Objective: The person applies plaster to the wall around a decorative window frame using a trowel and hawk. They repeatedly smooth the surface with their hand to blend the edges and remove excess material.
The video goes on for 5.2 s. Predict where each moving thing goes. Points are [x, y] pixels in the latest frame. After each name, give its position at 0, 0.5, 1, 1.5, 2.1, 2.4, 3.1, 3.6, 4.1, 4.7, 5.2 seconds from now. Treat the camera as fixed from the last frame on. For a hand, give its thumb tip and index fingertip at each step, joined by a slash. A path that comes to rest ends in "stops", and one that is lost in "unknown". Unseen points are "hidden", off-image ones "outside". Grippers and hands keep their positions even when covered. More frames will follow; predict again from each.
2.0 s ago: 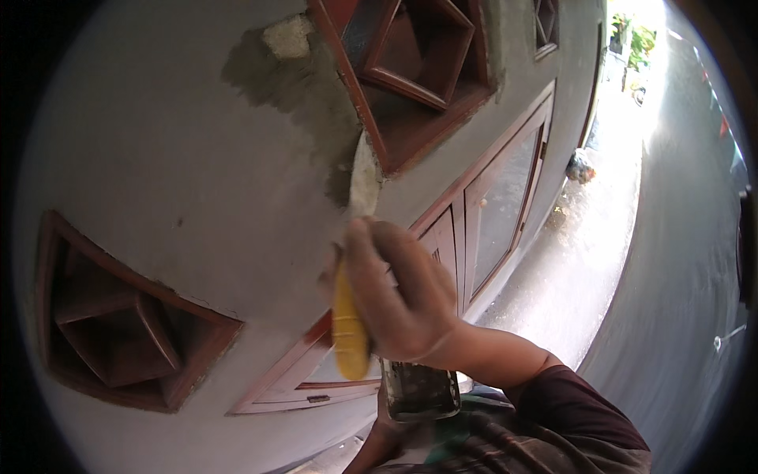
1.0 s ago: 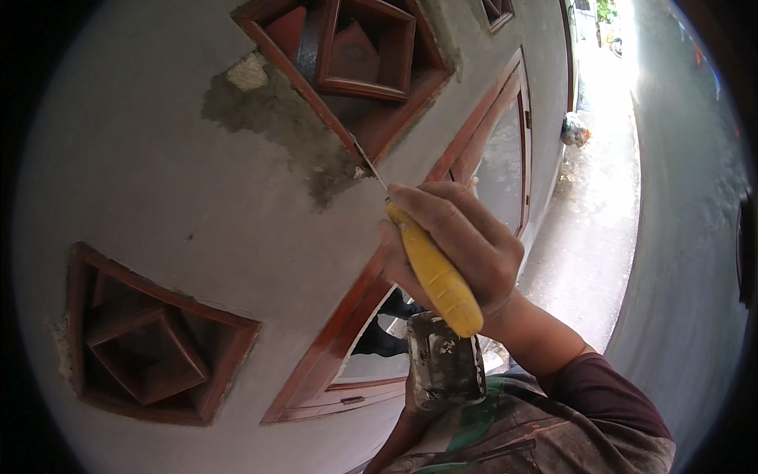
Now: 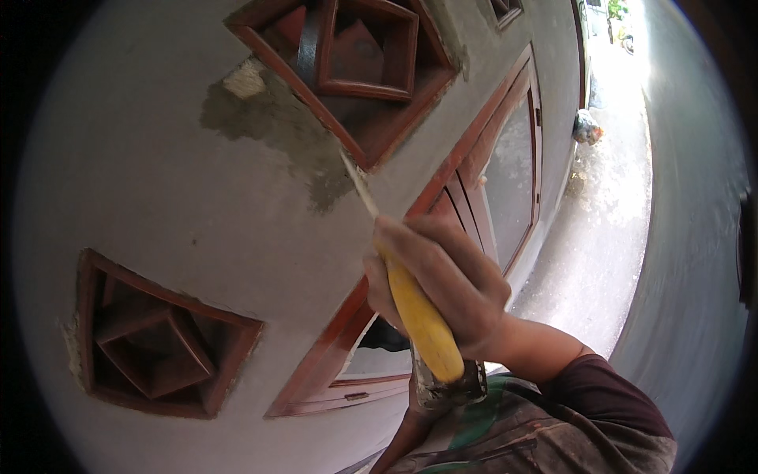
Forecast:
yellow-handled putty knife: [388, 243] [351, 228] [317, 258] [454, 247] [517, 268] [539, 281] [533, 318] [553, 341] [585, 310] [560, 316] [562, 314]
rectangular plastic plaster tub: [450, 373] [446, 370] [447, 352] [445, 349] [452, 312] [459, 284] [474, 262] [485, 253] [487, 269] [501, 275] [499, 277]
left hand: [470, 375]/[462, 347] [461, 380]/[448, 354] [464, 390]/[454, 362] [470, 350]/[462, 329] [435, 323]/[450, 296] [433, 298]/[448, 269] [433, 275]/[463, 245] [442, 267]/[472, 235] [440, 273]/[487, 244] [471, 269]/[504, 256] [464, 279]/[497, 264]
right hand: [370, 266]/[386, 230] [340, 246]/[345, 207] [325, 291]/[314, 252] [463, 264]/[459, 222] [557, 249]/[526, 254] [581, 290]/[548, 265] [538, 348]/[530, 319] [547, 364]/[550, 339] [600, 326]/[594, 293] [571, 320]/[562, 316] [582, 317]/[564, 314]

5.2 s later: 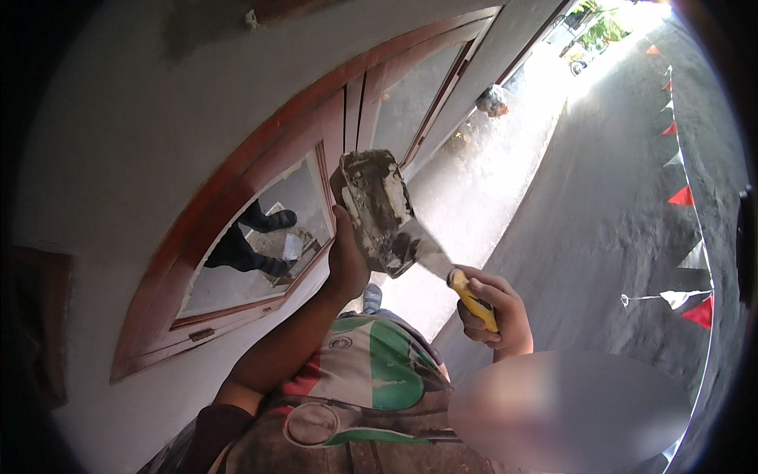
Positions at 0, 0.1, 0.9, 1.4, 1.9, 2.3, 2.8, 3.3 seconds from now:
yellow-handled putty knife: [450, 274] [470, 258] [457, 222] [269, 104] [281, 148] [383, 213] [380, 194] [372, 209]
rectangular plastic plaster tub: [375, 213] [379, 217] [372, 243] [302, 297] [290, 307] [293, 310] [306, 305] [298, 293]
left hand: [334, 207]/[374, 198] [332, 208]/[376, 197] [324, 229]/[372, 220] [262, 295]/[295, 271] [253, 307]/[283, 284] [247, 311]/[293, 281] [265, 294]/[317, 277] [249, 301]/[286, 272]
right hand: [477, 283]/[450, 273] [488, 280]/[473, 252] [459, 251]/[460, 219] [273, 158]/[257, 95] [295, 194]/[274, 144] [385, 238]/[383, 218] [341, 215]/[360, 205] [366, 223]/[360, 218]

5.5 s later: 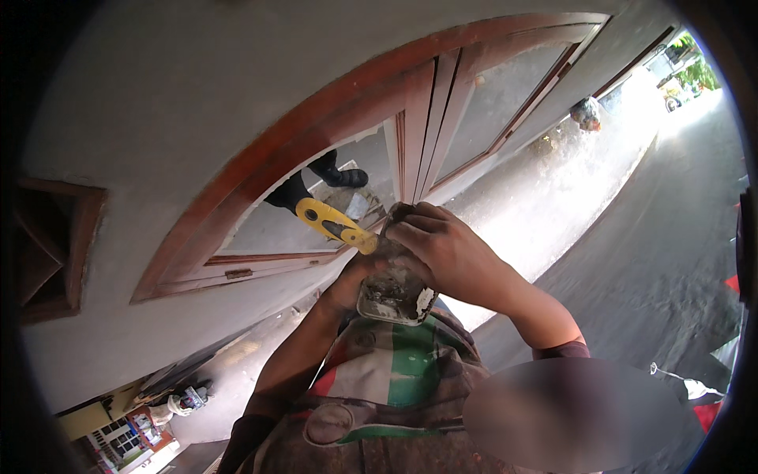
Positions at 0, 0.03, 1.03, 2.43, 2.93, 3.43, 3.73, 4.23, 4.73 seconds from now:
yellow-handled putty knife: [367, 243] [365, 244] [356, 266] [351, 254] [332, 259] [314, 259] [325, 251] [320, 254] [334, 243]
rectangular plastic plaster tub: [399, 270] [397, 272] [402, 266] [390, 250] [374, 249] [361, 245] [369, 242] [361, 245] [375, 242]
left hand: [377, 261]/[401, 238] [373, 261]/[400, 241] [384, 269]/[389, 248] [375, 258]/[370, 231] [363, 258]/[363, 236] [345, 257]/[346, 241] [354, 260]/[354, 246] [346, 257]/[347, 243] [362, 265]/[368, 247]
right hand: [405, 260]/[397, 235] [405, 260]/[396, 236] [420, 268]/[417, 241] [404, 256]/[393, 234] [388, 237]/[383, 214] [398, 188]/[386, 166] unknown

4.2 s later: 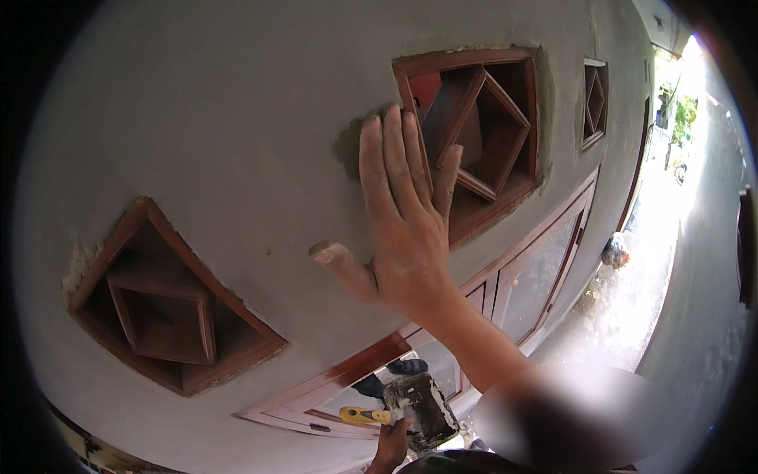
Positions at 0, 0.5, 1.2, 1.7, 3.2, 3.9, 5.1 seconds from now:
yellow-handled putty knife: [388, 417] [400, 410] [405, 408] [401, 409] [400, 415] [397, 418] [394, 393]
rectangular plastic plaster tub: [420, 412] [431, 410] [437, 409] [434, 408] [429, 415] [429, 417] [444, 410]
left hand: [408, 420]/[410, 411] [421, 426]/[425, 414] [423, 421]/[430, 414] [421, 416]/[425, 419] [417, 421]/[422, 418] [416, 436]/[421, 423] [420, 404]/[439, 392]
right hand: [312, 244]/[377, 128] [324, 272]/[376, 131] [315, 273]/[363, 136] [341, 287]/[388, 147] [320, 256]/[372, 126] [532, 278]/[413, 179] outside/[464, 422]

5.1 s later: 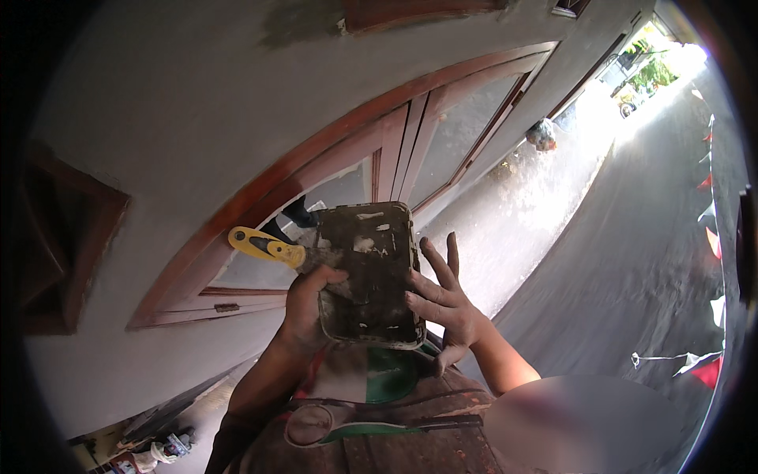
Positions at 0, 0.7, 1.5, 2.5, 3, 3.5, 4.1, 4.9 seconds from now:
yellow-handled putty knife: [301, 256] [312, 269] [315, 285] [280, 289] [280, 282] [290, 281] [301, 274] [308, 271]
rectangular plastic plaster tub: [368, 275] [385, 279] [380, 283] [339, 273] [338, 272] [348, 274] [362, 272] [367, 271]
left hand: [337, 269]/[358, 250] [357, 280]/[371, 265] [360, 292]/[373, 287] [316, 287]/[326, 271] [318, 288]/[322, 272] [327, 288]/[334, 275] [341, 282]/[350, 271] [350, 288]/[355, 280]
right hand: [441, 374]/[401, 295] [495, 367]/[435, 310] [463, 208]/[506, 108] unknown

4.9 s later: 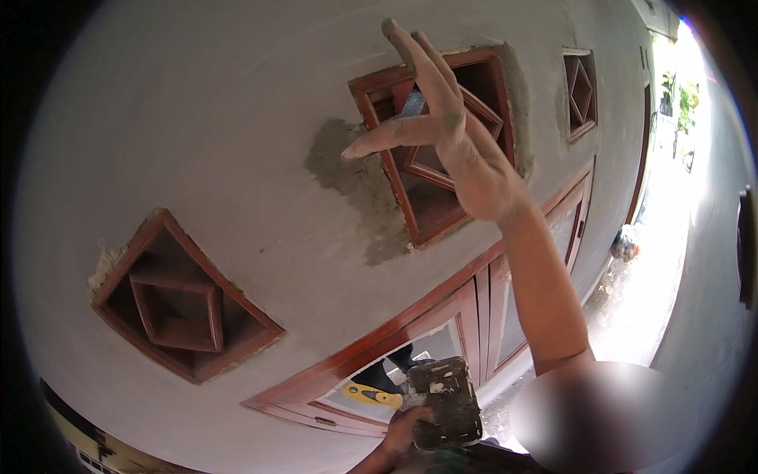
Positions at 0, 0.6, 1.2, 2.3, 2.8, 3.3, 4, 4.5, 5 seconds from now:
right hand: [432, 144]/[369, 144] [325, 136]/[363, 140] [406, 177]/[359, 141] [320, 250]/[362, 157] [319, 224]/[343, 128] [331, 226]/[326, 154] [341, 252]/[341, 180] [346, 257]/[350, 188] [369, 275]/[396, 196]

